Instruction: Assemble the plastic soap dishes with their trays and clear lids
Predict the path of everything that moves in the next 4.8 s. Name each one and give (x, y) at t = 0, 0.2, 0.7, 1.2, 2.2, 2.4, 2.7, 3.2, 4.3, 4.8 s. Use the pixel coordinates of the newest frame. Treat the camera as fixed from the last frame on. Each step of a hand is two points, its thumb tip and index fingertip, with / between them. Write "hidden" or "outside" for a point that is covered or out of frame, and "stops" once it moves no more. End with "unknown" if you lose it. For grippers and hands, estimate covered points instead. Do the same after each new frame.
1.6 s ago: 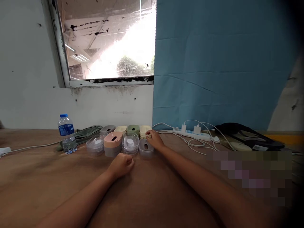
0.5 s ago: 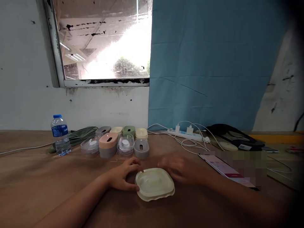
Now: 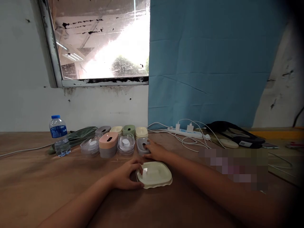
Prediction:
cream plastic tray: (154, 175) (152, 177) (155, 184) (154, 185) (154, 185) (154, 185) (154, 185) hidden hidden hidden
grey slotted soap dish: (142, 146) (156, 142) (152, 169) (153, 173) (154, 173) (154, 173) (154, 173) (156, 174) (152, 174) (167, 155)
clear lid with sticker: (126, 142) (126, 142) (126, 142) (126, 141) (153, 152) (155, 155) (153, 158) (155, 166) (152, 165) (168, 149)
left hand: (142, 189)/(144, 176) (139, 190)/(139, 173) (140, 187)/(139, 156) (127, 155)/(133, 147) (135, 151)/(136, 154) (137, 155)/(138, 157) (136, 154)/(138, 151) (143, 169)/(144, 158) (138, 175)/(139, 168) (135, 170)/(139, 165)
right hand: (145, 157)/(145, 150) (162, 159)/(157, 148) (172, 178)/(157, 172) (171, 196)/(156, 162) (169, 175)/(167, 145) (169, 171)/(165, 150) (164, 174)/(159, 155) (166, 187)/(158, 163) (166, 189)/(155, 164) (171, 163)/(171, 148)

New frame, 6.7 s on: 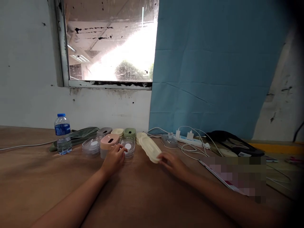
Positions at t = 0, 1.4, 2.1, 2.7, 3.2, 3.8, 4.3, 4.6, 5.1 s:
cream plastic tray: (150, 148) (158, 183) (158, 190) stops
pink slotted soap dish: (109, 141) (153, 162) (159, 176) (160, 176) (158, 178) stops
clear lid with sticker: (128, 145) (128, 145) (128, 145) (128, 145) (128, 145) (128, 145) (129, 146) (128, 145) (145, 153)
left hand: (123, 153)/(127, 151) (141, 173)/(143, 164) (145, 186)/(150, 178) (147, 185)/(152, 178) (144, 189)/(151, 181) (122, 154)/(130, 151) (124, 154)/(129, 152) (124, 152)/(127, 151) (137, 156)/(131, 152)
right hand: (159, 160)/(157, 159) (178, 174)/(172, 156) (176, 195)/(161, 172) (175, 193)/(162, 171) (177, 195)/(162, 172) (176, 194)/(161, 173) unknown

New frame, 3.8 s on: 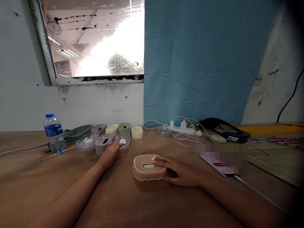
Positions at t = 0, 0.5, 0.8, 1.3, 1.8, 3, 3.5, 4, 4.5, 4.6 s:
pink slotted soap dish: (150, 168) (150, 168) (149, 168) (150, 168) (150, 168) (150, 171) (153, 169) (163, 124) (163, 128) (163, 128)
clear lid with sticker: (123, 141) (123, 141) (121, 139) (136, 146) (149, 157) (150, 162) (153, 161) (164, 120) (163, 124) (162, 124)
left hand: (117, 149)/(124, 145) (118, 148)/(124, 147) (118, 147)/(121, 146) (129, 149)/(123, 146) (138, 164)/(130, 158) (137, 161)/(141, 155) (131, 156)/(135, 151) (120, 148)/(120, 145) stops

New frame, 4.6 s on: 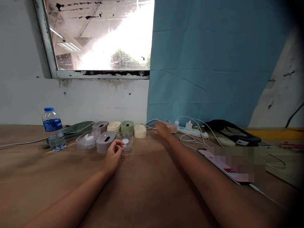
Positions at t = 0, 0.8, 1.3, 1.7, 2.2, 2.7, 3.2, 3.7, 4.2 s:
cream plastic tray: (140, 128) (144, 126) (145, 171) (148, 176) (150, 189) stops
grey slotted soap dish: (105, 140) (107, 138) (107, 135) (139, 144) (150, 174) stops
clear lid with sticker: (125, 141) (125, 141) (125, 141) (125, 141) (125, 141) (125, 141) (126, 135) (148, 153) (151, 158)
left hand: (123, 148)/(123, 145) (110, 146)/(112, 142) (110, 142)/(111, 139) (130, 156)/(133, 151) (136, 184)/(141, 181) (122, 148)/(125, 148) (121, 144)/(121, 143) (130, 157)/(130, 152) (133, 162)/(135, 154)
right hand: (153, 128)/(154, 124) (149, 137)/(147, 134) (166, 174)/(160, 176) (173, 157)/(170, 149) (168, 188)/(161, 179) (169, 187)/(162, 179) (170, 188)/(161, 177) (166, 168)/(163, 155) (165, 177)/(159, 157)

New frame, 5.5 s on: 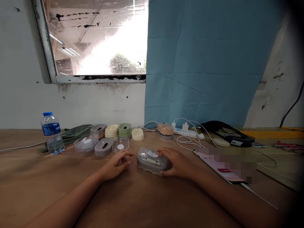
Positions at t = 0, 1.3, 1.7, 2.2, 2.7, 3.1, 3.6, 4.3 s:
grey slotted soap dish: (153, 163) (152, 135) stops
clear lid with sticker: (153, 156) (152, 131) stops
cream plastic tray: (137, 132) (135, 131) (133, 162) (141, 174) (141, 174) (144, 180) (145, 183) (145, 183)
grey slotted soap dish: (104, 147) (102, 145) (101, 146) (120, 139) (142, 165) (143, 167) (144, 172) (147, 171)
clear lid with sticker: (121, 145) (121, 145) (121, 145) (121, 145) (121, 145) (121, 145) (121, 145) (120, 139)
left hand: (130, 162)/(135, 156) (106, 155)/(109, 149) (109, 150)/(110, 148) (119, 148)/(120, 141) (128, 172)/(134, 166) (130, 178)/(133, 168) (127, 164)/(132, 159) (116, 142)/(116, 139)
right hand: (161, 175)/(158, 157) (135, 138)/(136, 135) (150, 170)/(147, 169) (163, 166)/(151, 157) (161, 177)/(150, 163) (159, 182)/(149, 169) (161, 190)/(149, 177) (161, 183)/(150, 164)

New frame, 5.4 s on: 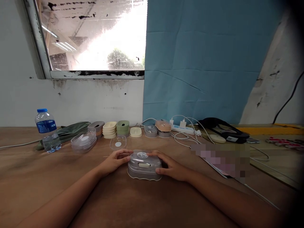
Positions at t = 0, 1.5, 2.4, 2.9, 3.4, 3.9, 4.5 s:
cream plastic tray: (144, 179) (147, 189) (147, 190) (146, 190) hidden hidden hidden
grey slotted soap dish: (144, 169) (147, 177) (146, 177) (146, 176) (151, 161) (147, 128) (150, 127)
clear lid with sticker: (144, 160) (147, 168) (146, 168) (146, 168) (151, 154) (147, 124) (150, 123)
left hand: (131, 158)/(134, 153) (129, 189)/(138, 165) (128, 194)/(137, 164) (129, 191)/(137, 164) (123, 153)/(126, 149) (111, 145)/(112, 145) (107, 143)/(108, 142)
right hand: (156, 172)/(148, 156) (165, 190)/(152, 165) (162, 192)/(150, 165) (162, 193)/(150, 165) (158, 175)/(154, 154) (146, 126)/(147, 122) (132, 138)/(132, 135)

